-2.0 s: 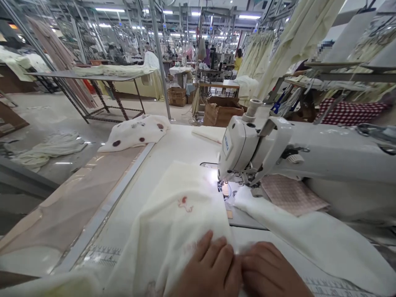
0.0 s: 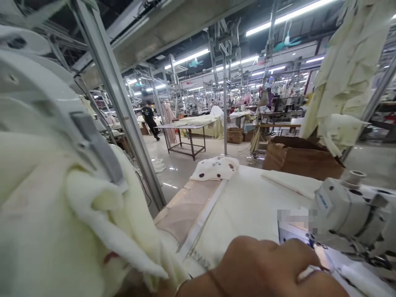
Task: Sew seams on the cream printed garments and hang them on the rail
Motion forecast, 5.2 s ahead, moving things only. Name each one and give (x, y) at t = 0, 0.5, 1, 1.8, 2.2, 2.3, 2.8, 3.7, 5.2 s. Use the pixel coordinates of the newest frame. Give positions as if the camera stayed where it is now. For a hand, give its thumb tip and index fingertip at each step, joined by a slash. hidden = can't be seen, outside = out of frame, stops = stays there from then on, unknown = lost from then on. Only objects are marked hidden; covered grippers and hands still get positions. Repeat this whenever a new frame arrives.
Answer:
cream printed garment: hidden (272, 248) (259, 279) outside outside outside outside (262, 282) (255, 239)

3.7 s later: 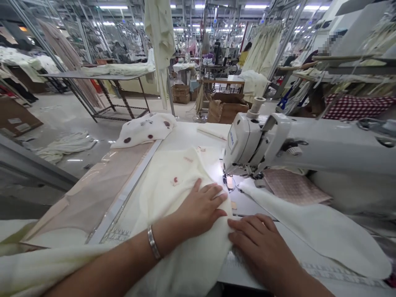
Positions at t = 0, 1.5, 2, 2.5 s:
cream printed garment: (183, 227) (181, 191) (163, 214) (160, 212)
left hand: (225, 212)/(228, 198) (218, 175)/(215, 164) (192, 221)/(199, 204) (196, 220)/(197, 209)
right hand: (240, 236)/(231, 241) (226, 195)/(218, 192) (170, 181)/(166, 166) (229, 254)/(225, 251)

